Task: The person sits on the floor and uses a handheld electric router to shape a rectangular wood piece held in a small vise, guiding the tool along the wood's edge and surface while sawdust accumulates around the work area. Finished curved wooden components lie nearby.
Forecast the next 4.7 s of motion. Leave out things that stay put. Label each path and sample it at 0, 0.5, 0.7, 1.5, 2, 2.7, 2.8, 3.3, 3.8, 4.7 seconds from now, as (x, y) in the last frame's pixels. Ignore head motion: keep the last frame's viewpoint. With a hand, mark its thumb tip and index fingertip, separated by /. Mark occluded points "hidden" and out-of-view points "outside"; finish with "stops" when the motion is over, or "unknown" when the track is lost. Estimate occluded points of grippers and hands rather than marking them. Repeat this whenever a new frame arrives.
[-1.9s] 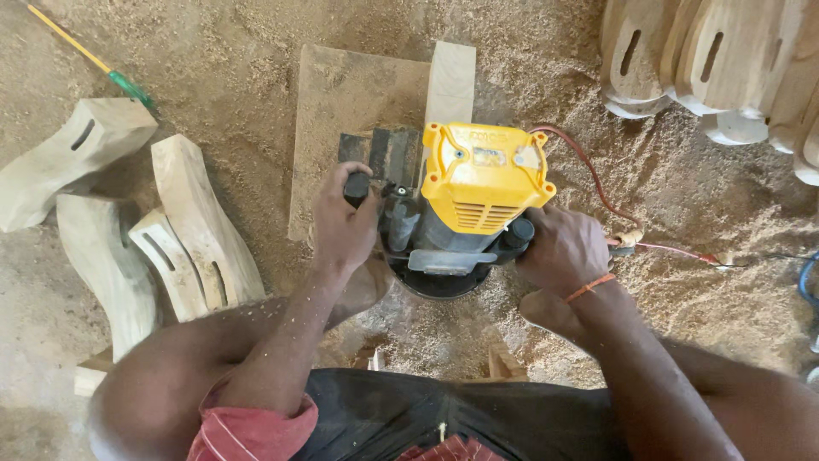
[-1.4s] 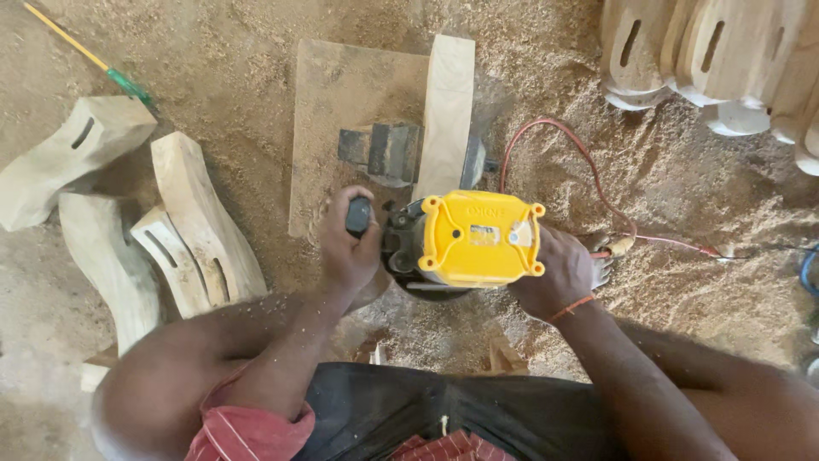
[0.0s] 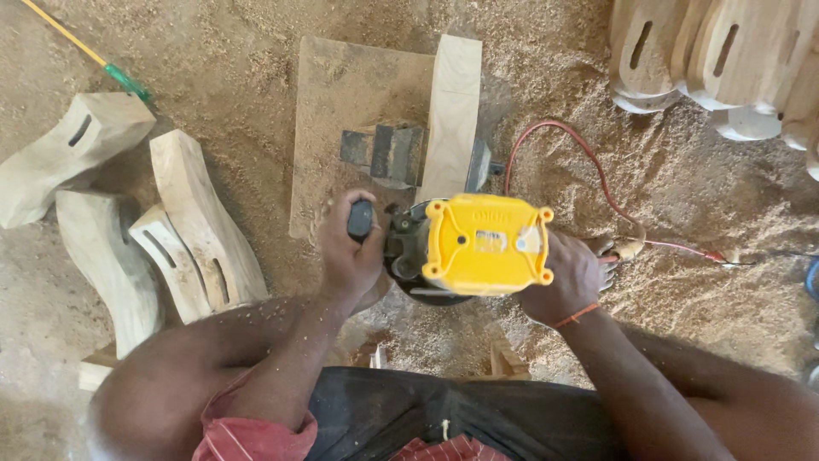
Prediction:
yellow and black electric router: (468, 245) (463, 201) (469, 184) (466, 244) (470, 193) (476, 188) (476, 189) (466, 218) (456, 214) (470, 200)
left hand: (372, 224)/(372, 203) (368, 192)/(367, 174) (373, 178)/(372, 166) (372, 224)/(371, 202) (372, 186)/(372, 168) (378, 180)/(377, 168) (377, 182)/(378, 170) (373, 205)/(372, 187) (371, 202)/(371, 186) (371, 193)/(374, 177)
right hand: (514, 261)/(517, 248) (526, 239)/(525, 214) (518, 232)/(532, 198) (513, 263)/(516, 242) (525, 234)/(529, 205) (525, 229)/(537, 199) (526, 231)/(534, 198) (530, 265)/(520, 238) (526, 245)/(520, 224) (525, 245)/(530, 219)

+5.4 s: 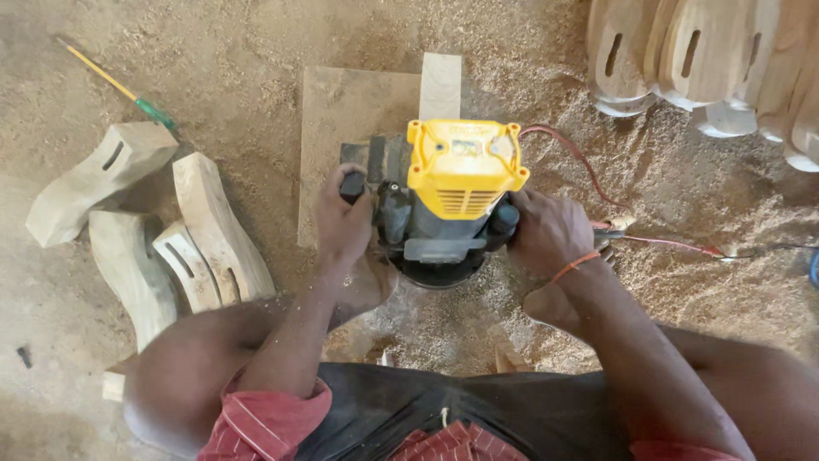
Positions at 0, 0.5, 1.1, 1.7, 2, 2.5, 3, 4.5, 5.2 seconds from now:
yellow and black electric router: (453, 197) (457, 192) (456, 204) (448, 215) (458, 187) (460, 212) (456, 212) (463, 239) (458, 186)
left hand: (366, 194)/(365, 180) (367, 186)/(367, 172) (368, 194)/(364, 182) (367, 203)/(366, 188) (370, 183)/(369, 169) (369, 204)/(369, 191) (369, 202)/(366, 183) (373, 222)/(371, 200) (373, 183)/(371, 172)
right hand: (511, 229)/(511, 204) (514, 225)/(518, 203) (511, 238)/(510, 218) (516, 243)/(509, 222) (511, 227)/(523, 197) (514, 247)/(513, 227) (527, 256)/(509, 229) (513, 257)/(509, 234) (513, 222)/(519, 196)

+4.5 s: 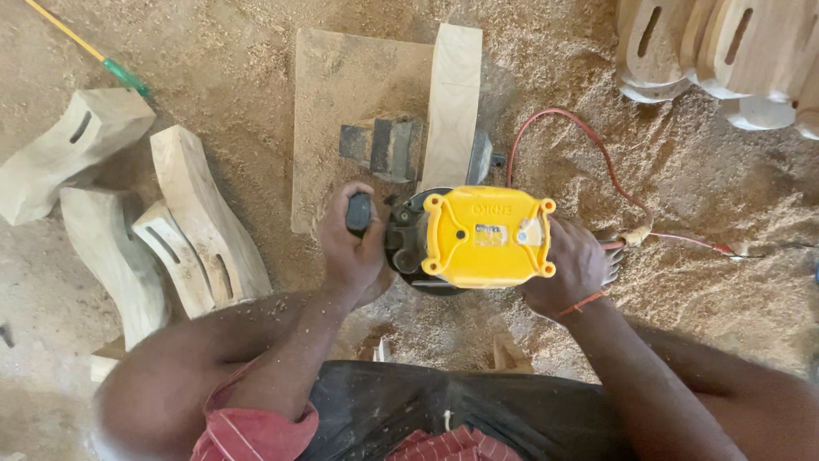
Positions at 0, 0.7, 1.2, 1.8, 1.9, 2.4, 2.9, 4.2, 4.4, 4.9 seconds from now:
yellow and black electric router: (468, 238) (465, 180) (471, 175) (465, 244) (472, 235) (469, 170) (475, 181) (471, 170) (472, 180) (467, 242)
left hand: (371, 217)/(369, 193) (372, 173)/(370, 161) (373, 169)/(374, 158) (373, 217)/(371, 196) (375, 217)/(372, 197) (372, 167)/(369, 151) (379, 167)/(376, 157) (374, 165)/(372, 151) (375, 171)/(372, 153) (372, 215)/(371, 196)
right hand: (519, 257)/(517, 233) (522, 221)/(531, 192) (520, 221)/(536, 191) (514, 252)/(516, 225) (521, 258)/(517, 235) (527, 219)/(538, 189) (529, 222)/(537, 193) (521, 221)/(541, 188) (529, 219)/(533, 187) (520, 258)/(519, 234)

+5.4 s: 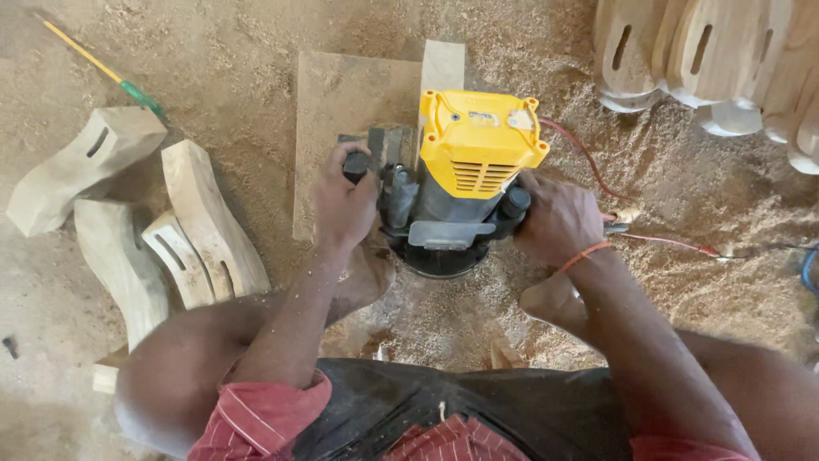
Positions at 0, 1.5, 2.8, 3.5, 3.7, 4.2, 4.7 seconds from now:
yellow and black electric router: (461, 179) (461, 171) (461, 165) (456, 225) (461, 228) (460, 166) (463, 173)
left hand: (367, 172)/(366, 158) (373, 166)/(370, 153) (373, 159)/(374, 151) (371, 205)/(369, 187) (372, 207)/(370, 191) (372, 160)/(372, 150) (372, 165)/(371, 151)
right hand: (512, 219)/(517, 186) (513, 219)/(525, 185) (516, 214)/(522, 176) (509, 246)/(510, 220) (523, 257)/(510, 230) (515, 215)/(528, 184) (514, 219)/(524, 178)

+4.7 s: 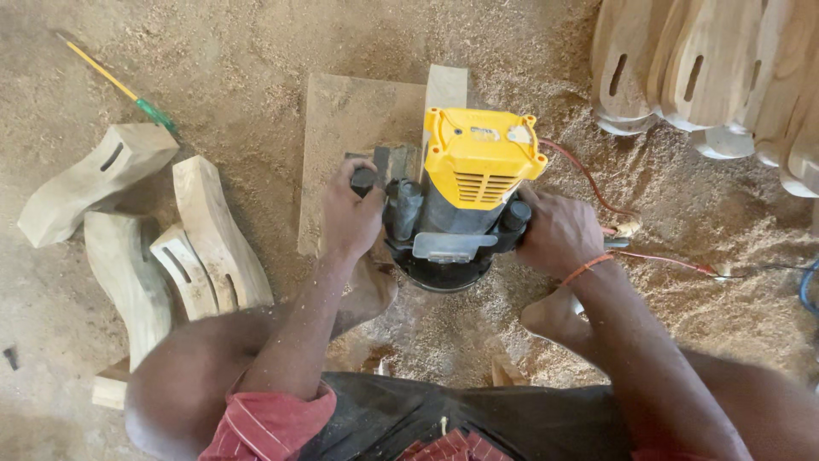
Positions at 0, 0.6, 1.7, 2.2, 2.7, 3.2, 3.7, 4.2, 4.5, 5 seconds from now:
yellow and black electric router: (462, 193) (462, 203) (459, 186) (461, 198) (459, 239) (459, 204) (467, 203) (467, 244) (461, 202) (468, 201)
left hand: (375, 184)/(374, 171) (374, 195)/(372, 179) (375, 182)/(376, 173) (375, 185)/(374, 174) (375, 220)/(374, 206) (372, 192)/(374, 182) (378, 195)/(376, 178) (379, 227)/(376, 205) (376, 191)/(375, 177) (379, 187)/(378, 175)
right hand: (512, 238)/(521, 199) (514, 237)/(520, 218) (517, 236)/(519, 195) (517, 237)/(521, 208) (506, 256)/(508, 233) (513, 238)/(518, 218) (518, 239)/(524, 215) (510, 258)/(509, 238) (521, 238)/(522, 221) (523, 238)/(526, 219)

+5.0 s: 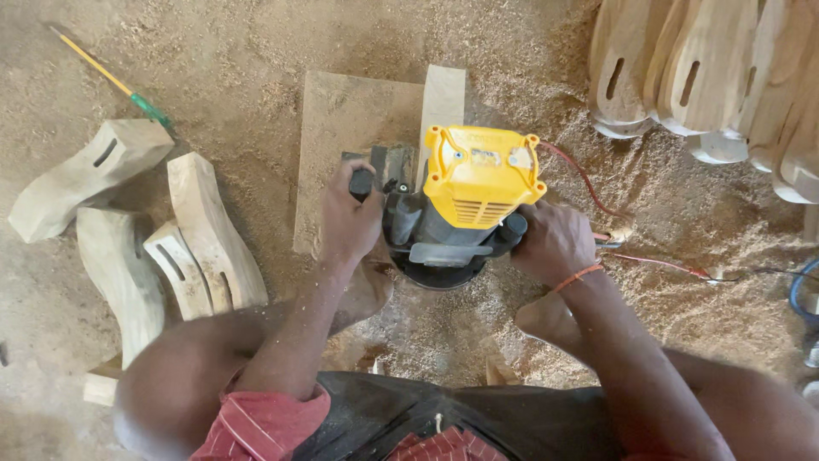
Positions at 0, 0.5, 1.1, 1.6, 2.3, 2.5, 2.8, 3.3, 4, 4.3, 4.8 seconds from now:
yellow and black electric router: (462, 201) (467, 224) (452, 226) (461, 189) (457, 189) (460, 193) (459, 203) (454, 239) (459, 190) (462, 224) (461, 191)
left hand: (372, 186)/(372, 174) (375, 208)/(372, 187) (367, 204)/(364, 189) (375, 178)/(373, 171) (372, 180)/(371, 170) (370, 184)/(371, 170) (370, 193)/(369, 177) (372, 212)/(371, 196) (373, 176)/(371, 165) (373, 206)/(370, 189) (374, 181)/(373, 172)
right hand: (516, 239)/(519, 220) (510, 250)/(514, 230) (508, 248)/(505, 229) (512, 236)/(520, 201) (514, 238)/(521, 210) (514, 238)/(518, 207) (515, 240)/(517, 218) (505, 255)/(506, 235) (514, 231)/(520, 203) (514, 252)/(515, 239) (520, 230)/(520, 210)

